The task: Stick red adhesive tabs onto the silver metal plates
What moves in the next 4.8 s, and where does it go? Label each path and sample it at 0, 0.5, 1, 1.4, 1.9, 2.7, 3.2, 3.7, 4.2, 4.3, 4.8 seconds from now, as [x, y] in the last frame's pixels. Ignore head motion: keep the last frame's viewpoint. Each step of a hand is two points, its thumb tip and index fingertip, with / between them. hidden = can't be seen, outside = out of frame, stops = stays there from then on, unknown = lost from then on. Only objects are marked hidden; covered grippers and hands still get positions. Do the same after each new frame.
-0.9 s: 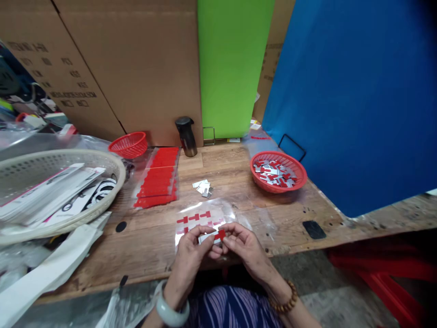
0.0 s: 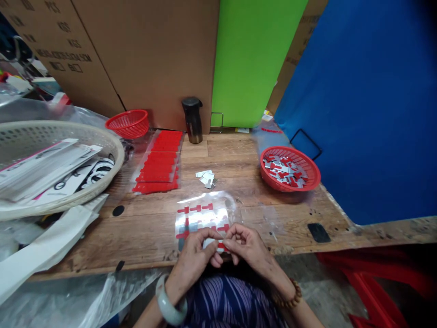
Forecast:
silver metal plate with red tab: [214, 244] [280, 181] hidden hidden hidden hidden hidden hidden hidden hidden hidden
silver metal plate: hidden hidden [210, 180] [211, 178] [220, 219] [215, 230] [217, 239] [203, 212] stops
left hand: [221, 240]/[222, 239] [217, 242]/[222, 228] [218, 243]/[229, 229] [219, 242]/[230, 229] [219, 219]/[216, 215] [221, 226]/[215, 224] [223, 235]/[220, 234] [208, 213]/[203, 207] [210, 211]/[205, 207] stops
right hand: [222, 241]/[226, 244] [282, 182]/[286, 178] [212, 182]/[210, 177] [212, 177]/[215, 175] [214, 205]/[217, 206] [222, 239]/[223, 228] [228, 245]/[223, 236] [231, 214]/[227, 215] [230, 215]/[226, 214] [230, 215]/[224, 216] [228, 219]/[227, 223]

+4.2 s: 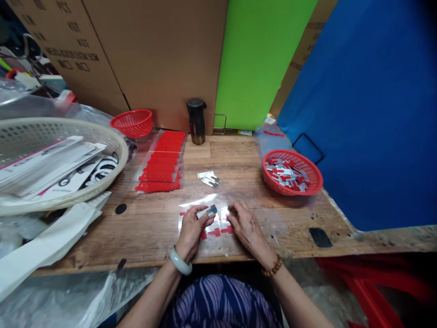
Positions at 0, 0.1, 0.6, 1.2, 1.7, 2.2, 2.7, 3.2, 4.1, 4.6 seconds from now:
silver metal plate: [207, 211] [207, 211] [207, 211] [212, 218] [221, 231] [222, 230] [222, 230] [220, 229] stops
red adhesive tab: hidden hidden [222, 219] [229, 224] [227, 231] [227, 231] [226, 230] [224, 229] stops
left hand: [212, 212]/[207, 207] [212, 212]/[207, 207] [212, 210]/[207, 207] [215, 222]/[212, 212] [223, 232]/[223, 223] [223, 231]/[226, 223] [222, 228]/[224, 222] [227, 231]/[222, 223] [226, 233]/[220, 223] [226, 235]/[220, 224]
right hand: [232, 216]/[228, 215] [232, 217]/[226, 217] [230, 220]/[228, 224] [235, 222]/[237, 225] [236, 230]/[238, 235] [236, 230]/[237, 235] [235, 230]/[235, 233] [232, 232]/[232, 235] [234, 229]/[231, 231] [232, 230]/[229, 232]

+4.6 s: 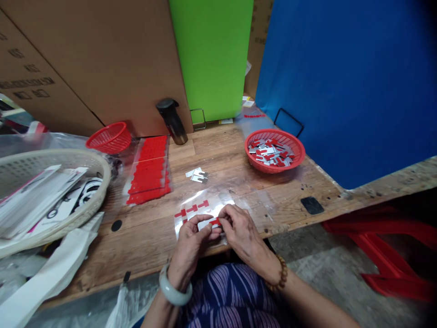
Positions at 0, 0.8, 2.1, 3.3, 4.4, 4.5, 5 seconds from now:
silver metal plate: hidden hidden hidden [197, 178] [212, 222] [212, 222] [207, 217]
left hand: [217, 225]/[212, 217] [215, 221]/[211, 214] [214, 219]/[211, 214] [209, 216]/[214, 213] [215, 217]/[213, 216] [215, 218]/[214, 217] [210, 214]/[206, 213]
right hand: [224, 220]/[221, 222] [227, 213]/[225, 200] [220, 210]/[219, 217] [204, 176]/[204, 176] [223, 224]/[218, 217] [225, 224]/[218, 219] [232, 216]/[227, 207]

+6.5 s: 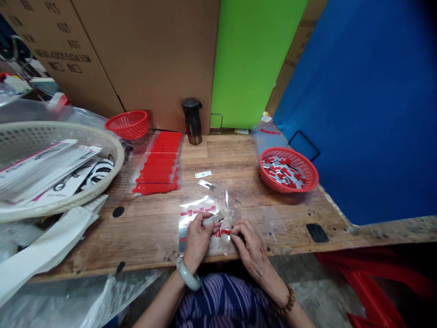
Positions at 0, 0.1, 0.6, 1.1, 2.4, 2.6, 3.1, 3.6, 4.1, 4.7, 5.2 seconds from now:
silver metal plate: [213, 220] [213, 219] [216, 221] [222, 233] [223, 235] [224, 234] [223, 235] stops
red adhesive tab: [226, 232] [226, 233] [243, 235] [235, 235] [231, 235] stops
left hand: [216, 221]/[213, 215] [216, 221]/[214, 215] [222, 224]/[215, 216] [228, 242]/[222, 227] [232, 242]/[227, 228] [232, 242]/[227, 227] [232, 242]/[226, 228] [231, 237]/[224, 228] [227, 232]/[222, 224] [228, 235]/[220, 226] [230, 236]/[222, 228]
right hand: [236, 235]/[234, 240] [235, 238]/[233, 242] [247, 236]/[250, 236] [242, 233]/[243, 233] [238, 234]/[238, 237] [238, 233]/[238, 237] [238, 234]/[238, 236] [237, 234]/[236, 237] [233, 235]/[233, 240] [237, 230]/[233, 233] [235, 229]/[234, 233]

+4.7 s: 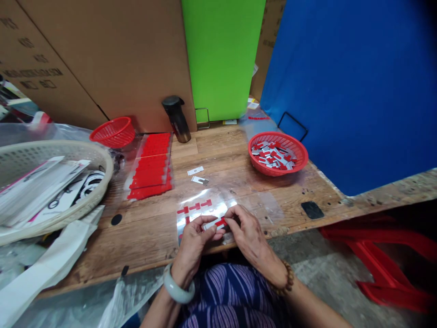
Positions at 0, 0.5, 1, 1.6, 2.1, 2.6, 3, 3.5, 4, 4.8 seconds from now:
silver metal plate: [214, 224] [215, 224] [215, 224] [215, 227] [216, 228] [217, 227] [251, 168] hidden hidden hidden
silver metal plate: [199, 180] [199, 180] [199, 180] [199, 180] [199, 180] [199, 180] [199, 180] [199, 181] [199, 181] [219, 220]
red adhesive tab: [220, 223] [221, 223] [222, 223] [223, 225] [224, 228] [224, 224] [254, 172] hidden hidden hidden
left hand: [221, 225]/[215, 218] [223, 226]/[217, 219] [223, 227]/[217, 220] [222, 229]/[217, 222] [223, 230]/[218, 223] [223, 226]/[217, 221] [216, 217]/[213, 212] stops
right hand: [230, 219]/[227, 223] [229, 219]/[228, 222] [230, 218]/[229, 217] [228, 215]/[226, 223] [224, 221]/[226, 228] [219, 231]/[223, 228] [254, 180]/[257, 179] [208, 183]/[207, 181] [205, 181]/[205, 179] [226, 223]/[222, 212]

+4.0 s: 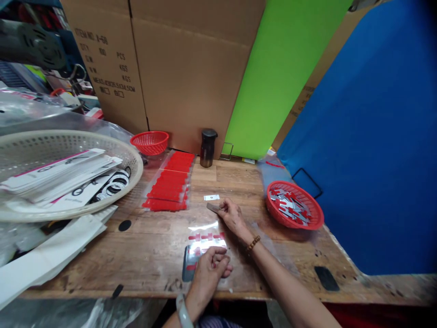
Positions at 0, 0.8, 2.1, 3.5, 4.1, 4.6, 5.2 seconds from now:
silver metal plate: [214, 209] [233, 261] [214, 246] [213, 244] [214, 243] [223, 258] [226, 266]
clear plastic sheet of red tabs: [209, 253] [209, 253] [213, 259] [218, 260] [217, 259] [222, 251] [222, 251]
red adhesive tab: hidden hidden [232, 271] [231, 272] [232, 281] [237, 263] [235, 267]
left hand: [232, 256]/[227, 253] [237, 260]/[230, 257] [219, 250]/[213, 243] [219, 245]/[215, 240] [220, 244]/[215, 240] [229, 266]/[223, 252] [236, 275]/[230, 260]
right hand: [222, 211]/[222, 209] [245, 267]/[240, 252] [243, 265]/[236, 263] [239, 272]/[234, 270] [240, 283]/[240, 290] [245, 263]/[246, 266] [244, 267]/[243, 270]

